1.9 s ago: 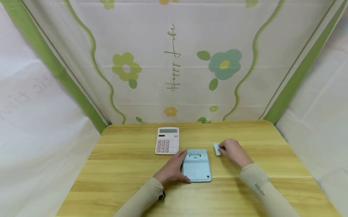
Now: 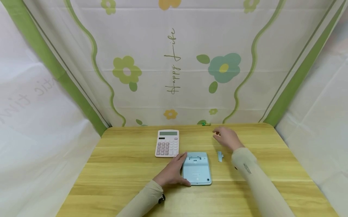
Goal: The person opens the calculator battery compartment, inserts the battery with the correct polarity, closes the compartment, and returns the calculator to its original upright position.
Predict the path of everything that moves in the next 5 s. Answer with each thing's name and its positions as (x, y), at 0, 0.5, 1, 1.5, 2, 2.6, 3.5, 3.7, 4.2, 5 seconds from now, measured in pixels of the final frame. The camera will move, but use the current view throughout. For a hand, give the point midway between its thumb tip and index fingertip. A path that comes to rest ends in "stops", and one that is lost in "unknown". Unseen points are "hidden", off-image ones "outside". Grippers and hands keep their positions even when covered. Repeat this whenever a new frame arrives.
green and gold battery: (206, 125) (205, 124) (204, 129) (204, 133) (205, 138) (202, 140) (198, 142) stops
right hand: (214, 135) (206, 127) (203, 130) (205, 134) (206, 140) (203, 143) (197, 145) stops

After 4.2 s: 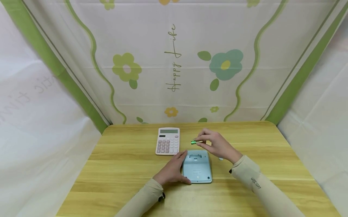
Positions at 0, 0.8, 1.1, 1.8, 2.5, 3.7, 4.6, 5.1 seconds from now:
green and gold battery: (197, 142) (198, 143) (199, 141) (195, 153) (194, 155) stops
right hand: (197, 145) (196, 144) (197, 143) (194, 154) (191, 159) (192, 162) stops

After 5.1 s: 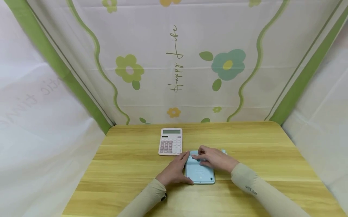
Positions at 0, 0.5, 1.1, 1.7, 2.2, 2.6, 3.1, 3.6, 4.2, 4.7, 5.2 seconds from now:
light blue battery cover: (223, 151) (223, 151) (223, 151) (223, 151) (223, 151) (224, 155) (224, 155) (225, 154) (214, 146) (211, 146) (209, 146)
right hand: (196, 161) (197, 161) (205, 162) (205, 161) (224, 148) (224, 155) (226, 154) (226, 151) (216, 144) (214, 147) (212, 147)

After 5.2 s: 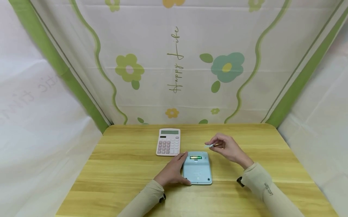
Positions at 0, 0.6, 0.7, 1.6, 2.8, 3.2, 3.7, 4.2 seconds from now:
light blue battery cover: (210, 145) (211, 149) (211, 150) (208, 146) (195, 154) (194, 155) stops
right hand: (210, 148) (211, 149) (211, 149) (207, 149) (196, 160) (195, 161) stops

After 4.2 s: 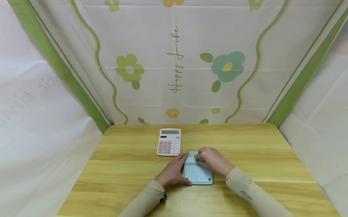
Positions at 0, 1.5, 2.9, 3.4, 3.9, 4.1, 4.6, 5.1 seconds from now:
light blue calculator: (198, 168) (198, 169) (200, 165) (203, 164) (205, 163) (206, 163) (205, 163) (203, 164)
left hand: (191, 168) (189, 170) (195, 162) (203, 162) (206, 165) (207, 165) (203, 170) (199, 171)
right hand: (196, 163) (207, 164) (206, 164) (207, 151) (206, 151) (206, 151) (210, 152) (212, 156)

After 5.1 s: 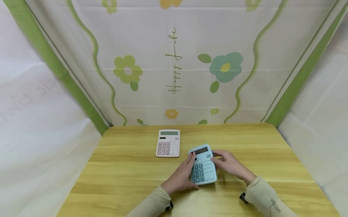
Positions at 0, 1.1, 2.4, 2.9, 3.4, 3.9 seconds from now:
light blue calculator: (202, 165) (200, 167) (197, 160) (195, 152) (193, 148) (192, 145)
left hand: (198, 171) (192, 171) (191, 164) (189, 156) (188, 152) (187, 149)
right hand: (211, 156) (208, 165) (207, 158) (204, 151) (201, 146) (200, 144)

